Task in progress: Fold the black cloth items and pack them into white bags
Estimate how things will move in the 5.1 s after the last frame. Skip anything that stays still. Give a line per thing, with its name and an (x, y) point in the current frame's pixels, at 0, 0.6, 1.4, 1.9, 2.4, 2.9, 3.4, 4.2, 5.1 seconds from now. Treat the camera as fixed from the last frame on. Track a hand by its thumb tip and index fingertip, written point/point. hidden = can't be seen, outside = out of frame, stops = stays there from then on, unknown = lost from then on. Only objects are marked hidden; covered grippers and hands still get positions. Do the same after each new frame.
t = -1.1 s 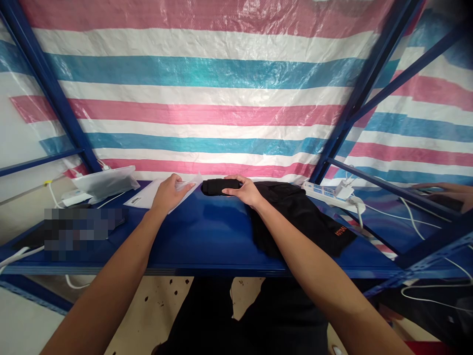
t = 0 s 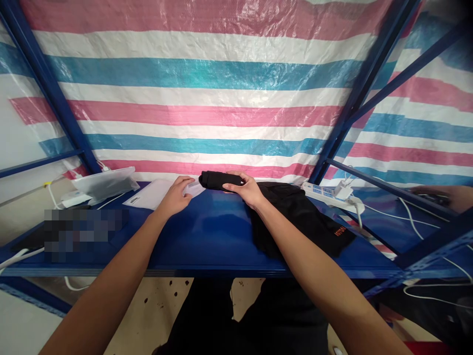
rolled black cloth: (221, 180) (210, 187) (214, 194) (211, 192) (212, 192) hidden hidden hidden hidden
translucent white bag: (195, 188) (202, 195) (201, 197) (203, 199) (204, 197) (205, 195) (208, 195) (210, 190) (204, 200)
left hand: (189, 194)/(197, 182) (199, 199)/(208, 180) (209, 206)/(210, 185) (209, 203)/(208, 185) (207, 195)/(209, 189) (207, 190)/(208, 188) (207, 195)/(214, 189) (200, 185)/(203, 188) (196, 182)/(197, 190)
right hand: (224, 185)/(227, 174) (221, 196)/(208, 193) (210, 203)/(209, 187) (217, 199)/(211, 188) (212, 200)/(209, 192) unknown

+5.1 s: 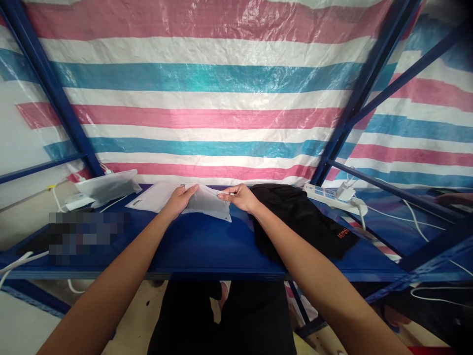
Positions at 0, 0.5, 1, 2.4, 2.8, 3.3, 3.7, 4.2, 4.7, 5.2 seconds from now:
translucent white bag: (206, 202) (171, 169) (114, 192) stops
black cloth with orange logo: (299, 218) (299, 218) (299, 218) (279, 225) (238, 223) (229, 218) (236, 214) (200, 225) (193, 228) (190, 225)
left hand: (198, 185)/(199, 192) (182, 196)/(179, 195) (193, 200)/(195, 195) (200, 192)/(200, 191) (192, 184)/(192, 185) (275, 256)/(274, 233) (245, 227)/(246, 226) (180, 227)/(175, 232) (171, 224)/(165, 224) (189, 263)/(196, 240)
right hand: (217, 196)/(218, 197) (183, 165)/(185, 169) (126, 180)/(128, 177) (244, 199)/(242, 192) (220, 185)/(217, 175) (245, 190)/(255, 194) (249, 189)/(250, 175) (200, 194)/(198, 187) (205, 191)/(202, 190) (200, 193)/(197, 189)

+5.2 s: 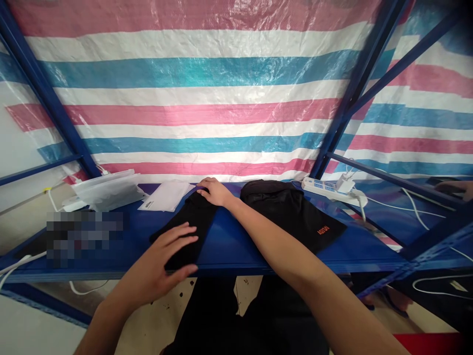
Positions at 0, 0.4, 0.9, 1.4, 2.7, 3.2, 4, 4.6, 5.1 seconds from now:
black cloth with orange logo: (189, 223) (192, 227) (201, 216) (207, 202) (208, 193) (206, 192) (219, 200) stops
left hand: (189, 261)/(196, 237) (182, 274)/(187, 248) (192, 219)/(190, 203) (206, 189)/(206, 184) (208, 187)/(208, 185) (201, 185)/(205, 185) (214, 203)/(220, 194) (215, 197)/(215, 201) (213, 196)/(218, 193)
right hand: (199, 190)/(195, 187) (208, 282)/(196, 246) (219, 228)/(223, 232) (213, 190)/(217, 194) (221, 186)/(222, 174) (220, 198)/(210, 193) (223, 198)/(219, 193) (222, 201)/(222, 201) (222, 193)/(222, 194)

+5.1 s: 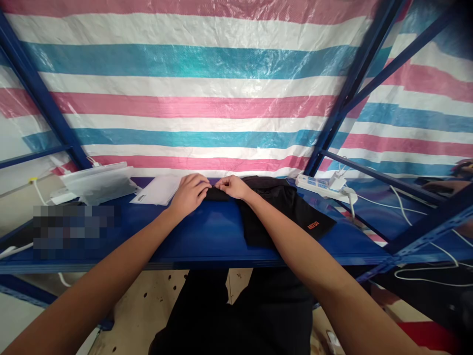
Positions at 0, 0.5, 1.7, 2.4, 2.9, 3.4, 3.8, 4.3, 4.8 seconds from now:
black cloth with orange logo: (214, 193) (214, 194) (212, 193) (207, 193) (199, 188) (196, 192) (218, 175) (223, 172) (223, 176)
translucent white bag: (157, 190) (157, 190) (157, 190) (157, 190) (157, 190) (157, 190) (167, 185) stops
left hand: (207, 190)/(212, 187) (213, 200)/(214, 191) (214, 194)/(214, 191) (207, 196)/(205, 190) (198, 178)/(200, 184) (194, 180)/(198, 186) (178, 186)/(171, 183) (168, 191)/(166, 190) (163, 194)/(166, 187)
right hand: (215, 187)/(216, 189) (214, 189)/(215, 189) (212, 189)/(220, 197) (214, 194)/(213, 186) (206, 196)/(199, 178) (206, 200)/(192, 188) (220, 182)/(219, 167) (221, 179)/(226, 165) (222, 184)/(225, 168)

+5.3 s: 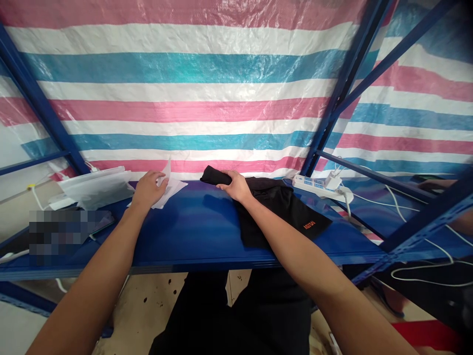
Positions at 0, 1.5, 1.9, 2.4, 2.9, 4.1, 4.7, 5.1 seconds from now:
black cloth with orange logo: (218, 177) (217, 174) (217, 174) (213, 184) (211, 191) (196, 202) (199, 195) (213, 187)
translucent white bag: (163, 178) (179, 172) (182, 172) (181, 173) (184, 180) (198, 184) (191, 183) (184, 179)
left hand: (167, 180)/(166, 177) (178, 177)/(182, 173) (178, 177)/(179, 179) (179, 178)/(177, 181) (178, 181)/(176, 171) (190, 186)/(194, 186) (188, 182)/(191, 183) (175, 174)/(175, 175)
right hand: (217, 185)/(221, 170) (215, 181)/(221, 168) (214, 182)/(222, 168) (213, 192)/(214, 176) (214, 199)/(208, 182) (202, 209)/(188, 188) (206, 202)/(194, 184) (217, 196)/(208, 177)

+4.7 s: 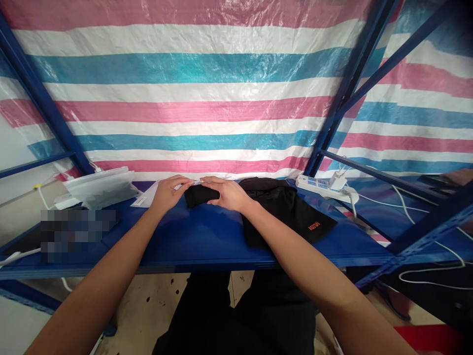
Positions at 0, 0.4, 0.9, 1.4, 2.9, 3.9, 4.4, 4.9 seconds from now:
black cloth with orange logo: (202, 195) (216, 187) (217, 190) (216, 191) (219, 190) (208, 183) (207, 188) (206, 190)
translucent white bag: (194, 183) (187, 180) (189, 180) (189, 184) (194, 182) (186, 186) (204, 195) (201, 197)
left hand: (192, 183)/(194, 184) (178, 175)/(179, 175) (173, 172)/(173, 172) (177, 179)/(175, 162) (194, 190)/(198, 186) (196, 190)/(194, 173) (206, 199)/(207, 175) (203, 203)/(202, 179)
right hand: (209, 203)/(197, 184) (220, 196)/(211, 177) (221, 197)/(214, 179) (219, 199)/(212, 182) (223, 196)/(217, 180) (211, 192)/(213, 178) (214, 190)/(207, 188) (215, 194)/(207, 187)

